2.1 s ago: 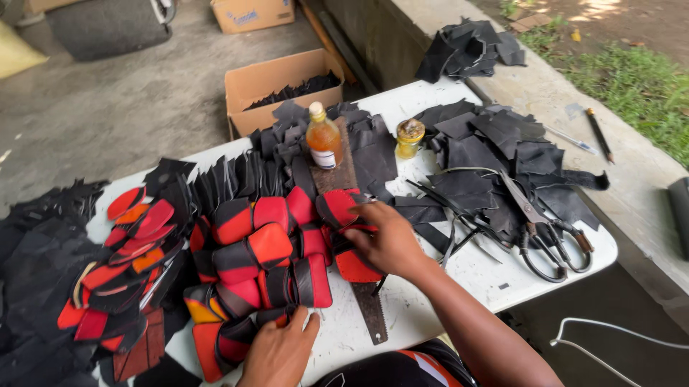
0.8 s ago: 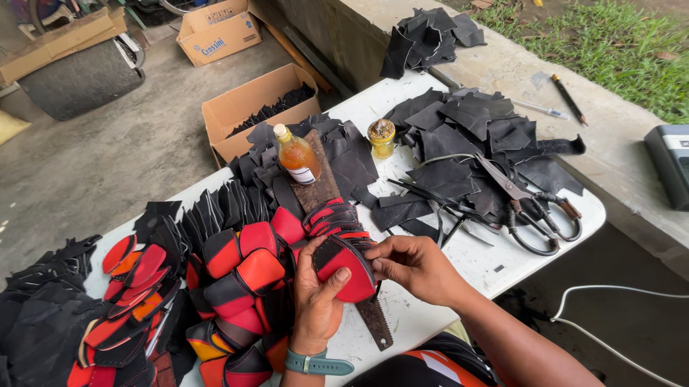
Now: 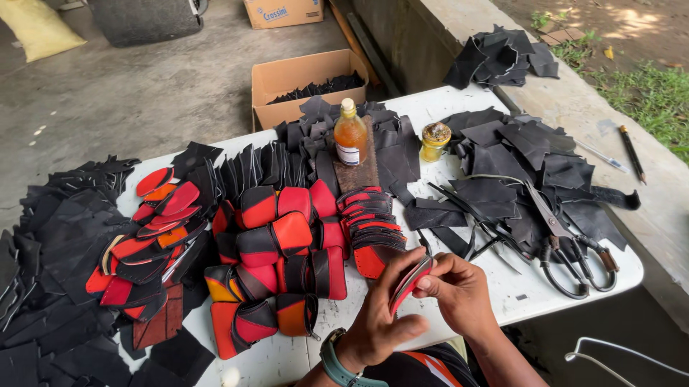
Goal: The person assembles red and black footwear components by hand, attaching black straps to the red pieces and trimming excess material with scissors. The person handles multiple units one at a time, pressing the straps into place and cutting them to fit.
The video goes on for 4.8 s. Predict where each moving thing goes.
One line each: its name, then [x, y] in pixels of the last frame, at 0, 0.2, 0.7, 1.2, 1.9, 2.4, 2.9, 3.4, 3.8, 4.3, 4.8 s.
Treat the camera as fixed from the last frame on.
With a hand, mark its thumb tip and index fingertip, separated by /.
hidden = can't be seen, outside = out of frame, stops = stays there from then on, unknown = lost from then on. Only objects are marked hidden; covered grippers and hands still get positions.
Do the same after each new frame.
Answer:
red and black stitched leather piece: [410, 283] [445, 290] [452, 275] [443, 297] [414, 266] [406, 274] [393, 255] [393, 254] [408, 289] [403, 283] [397, 280]
left hand: [424, 316]/[420, 252] [403, 289]/[403, 241] [434, 316]/[413, 230] [409, 341]/[418, 278] [395, 284]/[399, 249] [396, 282]/[400, 240] [380, 245]/[392, 243] [379, 246]/[387, 244] [399, 301]/[408, 251] [399, 294]/[405, 242] [398, 296]/[396, 248]
right hand: [424, 279]/[428, 277] [438, 276]/[445, 281] [463, 270]/[449, 241] [445, 327]/[433, 256] [440, 260]/[414, 242] [425, 276]/[420, 261] [423, 252]/[401, 247] [424, 252]/[401, 249] [424, 292]/[406, 267] [416, 287]/[411, 257] [414, 296]/[411, 258]

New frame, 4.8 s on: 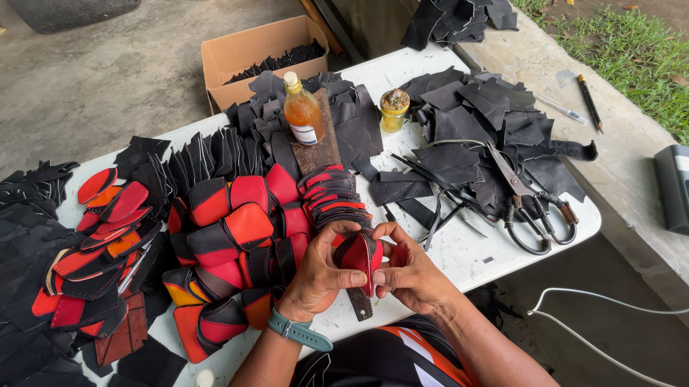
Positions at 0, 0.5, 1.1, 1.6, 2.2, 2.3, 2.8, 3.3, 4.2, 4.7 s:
red and black stitched leather piece: [358, 261] [361, 255] [357, 249] [356, 248] [358, 248] [358, 248] [358, 247] [360, 251] stops
left hand: [359, 278]/[356, 228] [366, 272]/[359, 232] [361, 262]/[354, 226] [357, 255]/[347, 227] [361, 258]/[352, 228] [360, 258]/[351, 228] [352, 254]/[348, 227] [361, 251]/[358, 230] [359, 255]/[358, 236] [360, 257]/[360, 238]
right hand: [376, 275]/[373, 236] [370, 271]/[378, 236] [371, 269]/[369, 229] [367, 263]/[372, 227] [373, 251]/[375, 229] [372, 252]/[374, 230] [365, 261]/[371, 230] [365, 255]/[374, 231] [370, 250]/[374, 233] [370, 256]/[374, 239]

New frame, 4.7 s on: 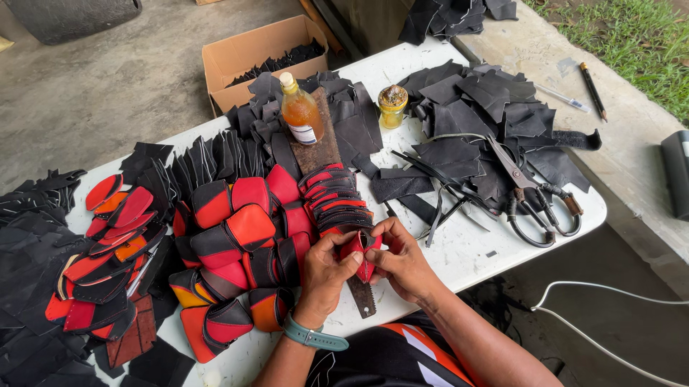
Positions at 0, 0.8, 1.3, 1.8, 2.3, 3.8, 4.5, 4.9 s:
red and black stitched leather piece: [361, 254] [361, 258] [360, 260] [360, 266] [359, 261] [365, 276] [359, 260] [359, 264]
left hand: [360, 255]/[360, 236] [362, 257]/[361, 242] [361, 256]/[361, 247] [351, 261]/[353, 236] [366, 280]/[359, 242] [363, 287]/[355, 253] [357, 262]/[352, 237] [360, 270]/[355, 248]
right hand: [371, 254]/[375, 237] [369, 254]/[376, 241] [370, 254]/[378, 246] [372, 251]/[372, 248] [371, 276]/[375, 251] [374, 292]/[372, 258] [374, 261]/[375, 239] [369, 270]/[371, 243]

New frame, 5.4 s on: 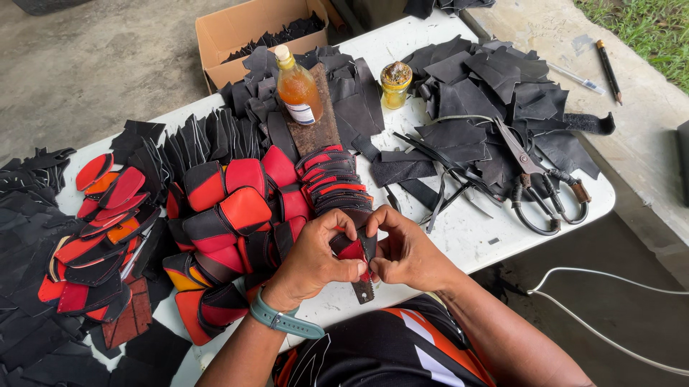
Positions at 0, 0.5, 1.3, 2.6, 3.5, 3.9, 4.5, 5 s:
red and black stitched leather piece: [354, 252] [354, 263] [352, 261] [366, 223] [361, 241] [361, 246] [373, 275] [367, 271]
left hand: [361, 269]/[353, 240] [359, 275]/[351, 250] [358, 266]/[358, 241] [354, 234]/[351, 194] [352, 233]/[361, 204] [360, 241]/[363, 214] [360, 276]/[362, 263] [368, 270]/[367, 257]
right hand: [374, 270]/[374, 237] [372, 276]/[371, 242] [369, 278]/[361, 243] [367, 256]/[377, 194] [371, 234]/[370, 221] [369, 242]/[369, 231] [382, 308]/[375, 231] [382, 266]/[375, 255]

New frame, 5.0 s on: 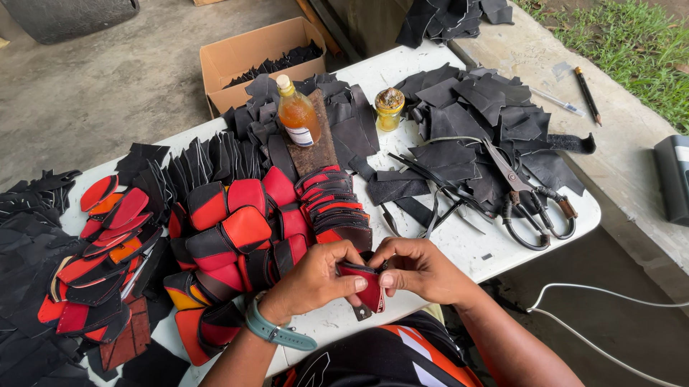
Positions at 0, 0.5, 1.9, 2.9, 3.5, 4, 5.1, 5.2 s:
red and black stitched leather piece: [364, 286] [363, 300] [370, 298] [359, 288] [355, 278] [356, 276] [350, 257] [350, 257]
left hand: [365, 285]/[364, 272] [364, 297]/[357, 287] [367, 302]/[364, 296] [357, 291]/[344, 292] [356, 297]/[351, 259] [352, 288]/[339, 262] [347, 265]/[339, 236] [348, 264]/[341, 235]
right hand: [379, 280]/[372, 270] [370, 281]/[370, 280] [378, 304]/[381, 286] [372, 280]/[385, 262] [370, 293]/[368, 257] [367, 291]/[370, 256] [367, 265]/[363, 236] [364, 265]/[361, 235]

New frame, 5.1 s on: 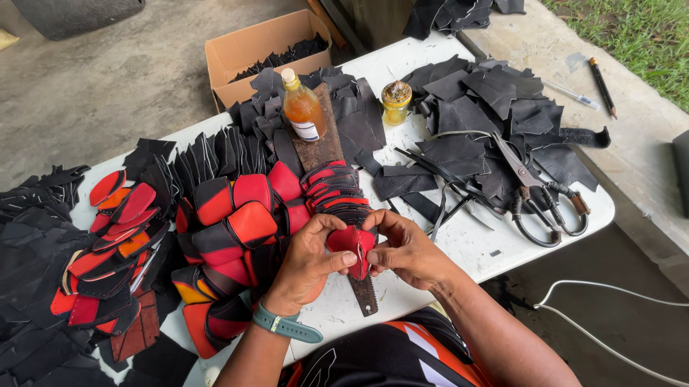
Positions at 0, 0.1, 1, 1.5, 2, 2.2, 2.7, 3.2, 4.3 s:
red and black stitched leather piece: [353, 250] [353, 250] [352, 254] [350, 262] [352, 263] [350, 267] [355, 268] [353, 273] [359, 278]
left hand: [350, 258]/[343, 229] [351, 257]/[344, 228] [361, 267]/[351, 236] [356, 278]/[349, 247] [355, 280]/[349, 253] [355, 284]/[348, 255] [356, 282]/[348, 254] [366, 283]/[360, 262] [357, 282]/[358, 269]
right hand: [371, 258]/[366, 229] [368, 258]/[365, 229] [368, 270]/[366, 240] [366, 275]/[362, 248] [360, 285]/[360, 253] [367, 285]/[366, 253] [363, 290]/[361, 260] [365, 260]/[354, 250] [416, 225]/[421, 217]

